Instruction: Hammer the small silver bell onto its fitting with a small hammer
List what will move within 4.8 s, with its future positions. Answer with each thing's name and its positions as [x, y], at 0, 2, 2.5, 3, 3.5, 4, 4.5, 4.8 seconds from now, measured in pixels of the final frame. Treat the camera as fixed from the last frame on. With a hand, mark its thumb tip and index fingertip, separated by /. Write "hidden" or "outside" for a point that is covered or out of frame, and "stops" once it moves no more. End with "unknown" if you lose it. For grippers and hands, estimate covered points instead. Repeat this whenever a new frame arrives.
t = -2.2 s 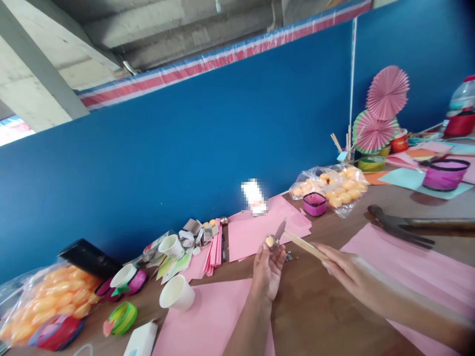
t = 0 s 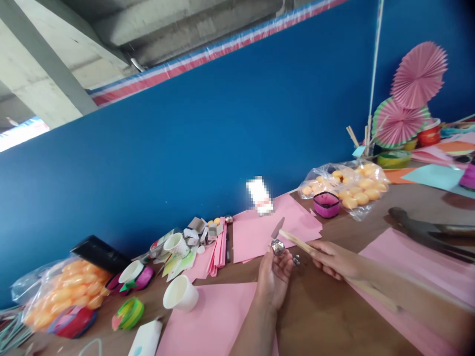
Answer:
small wooden-handled hammer: [321, 257] [316, 243] [315, 249] stops
small silver and yellow ball (bell): [278, 247] [269, 246] [272, 247] [268, 245] stops
left hand: [271, 248]/[281, 248] [263, 247]/[262, 238] [266, 247]/[270, 245] [260, 247]/[266, 241] stops
right hand: [307, 251]/[301, 251] [319, 253]/[308, 242] [323, 257]/[308, 240] [322, 249]/[309, 239] [320, 254]/[307, 238] stops

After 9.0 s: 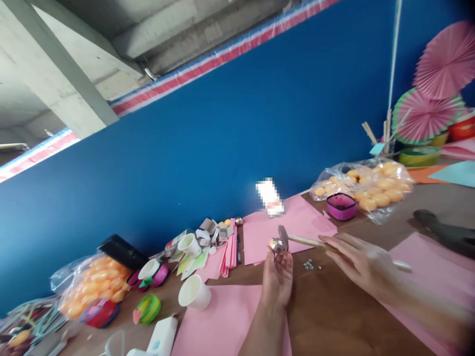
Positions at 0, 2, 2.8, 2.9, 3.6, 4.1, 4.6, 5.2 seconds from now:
small wooden-handled hammer: [330, 247] [389, 250] stops
small silver and yellow ball (bell): [276, 245] [280, 246] [288, 248] [292, 249] [303, 253] stops
left hand: [270, 247]/[277, 244] [274, 247]/[282, 245] [287, 252]/[281, 239] [291, 254]/[284, 240] [308, 261]/[298, 245] stops
right hand: [334, 252]/[321, 236] [344, 252]/[328, 244] [312, 250]/[312, 255] [311, 247]/[312, 251] [310, 252]/[312, 257] stops

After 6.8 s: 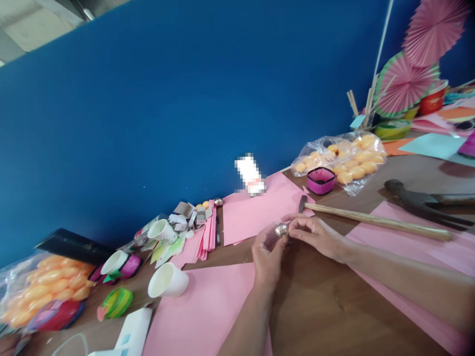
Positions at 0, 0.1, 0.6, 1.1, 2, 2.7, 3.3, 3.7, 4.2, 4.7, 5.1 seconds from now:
left hand: [287, 237]/[276, 222] [287, 238]/[276, 223] [285, 236]/[277, 222] [273, 232]/[268, 220] [284, 236]/[276, 221] stops

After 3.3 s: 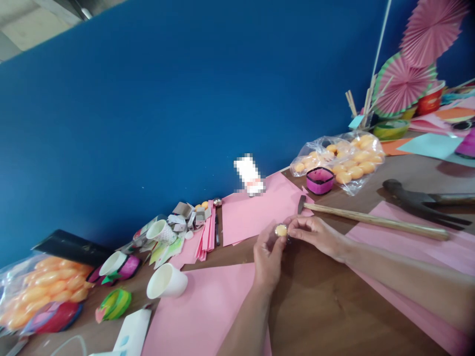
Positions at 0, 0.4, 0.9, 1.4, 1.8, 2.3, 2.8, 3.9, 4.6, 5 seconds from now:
left hand: [282, 237]/[274, 220] [282, 237]/[274, 220] [282, 238]/[274, 220] [282, 237]/[275, 220] [283, 237]/[277, 220] [284, 237]/[277, 221] [285, 238]/[278, 221] [278, 235]/[279, 226] [287, 239]/[281, 231] [290, 241]/[285, 227]
right hand: [290, 231]/[291, 237] [290, 231]/[291, 237] [289, 231]/[292, 238] [289, 232]/[291, 238] [289, 232]/[290, 235] [288, 233]/[291, 236] [287, 232]/[292, 234] [288, 238]/[279, 223] [290, 242]/[280, 229] [291, 242]/[281, 229]

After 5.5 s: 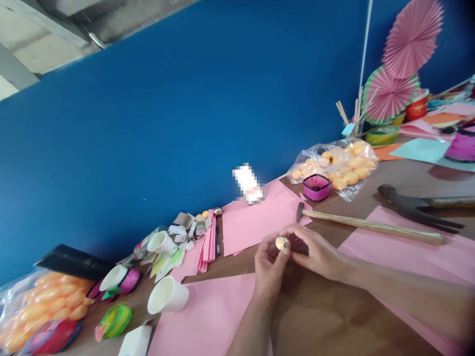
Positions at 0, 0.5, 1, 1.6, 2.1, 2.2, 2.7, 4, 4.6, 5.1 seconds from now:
small silver and yellow ball (bell): [282, 243] [281, 243] [268, 238] [270, 237] [274, 240] [275, 240] [279, 241] stops
left hand: [289, 249]/[283, 234] [286, 248]/[282, 235] [267, 242]/[265, 235] [267, 241]/[262, 228] [273, 243]/[268, 229] [273, 243]/[269, 232] [278, 246]/[273, 233] [283, 248]/[276, 232] stops
right hand: [291, 250]/[282, 237] [291, 251]/[279, 238] [294, 238]/[285, 230] [294, 241]/[292, 247] [291, 237]/[291, 240] [291, 236]/[291, 239] [288, 235]/[287, 235] [289, 241]/[292, 245] stops

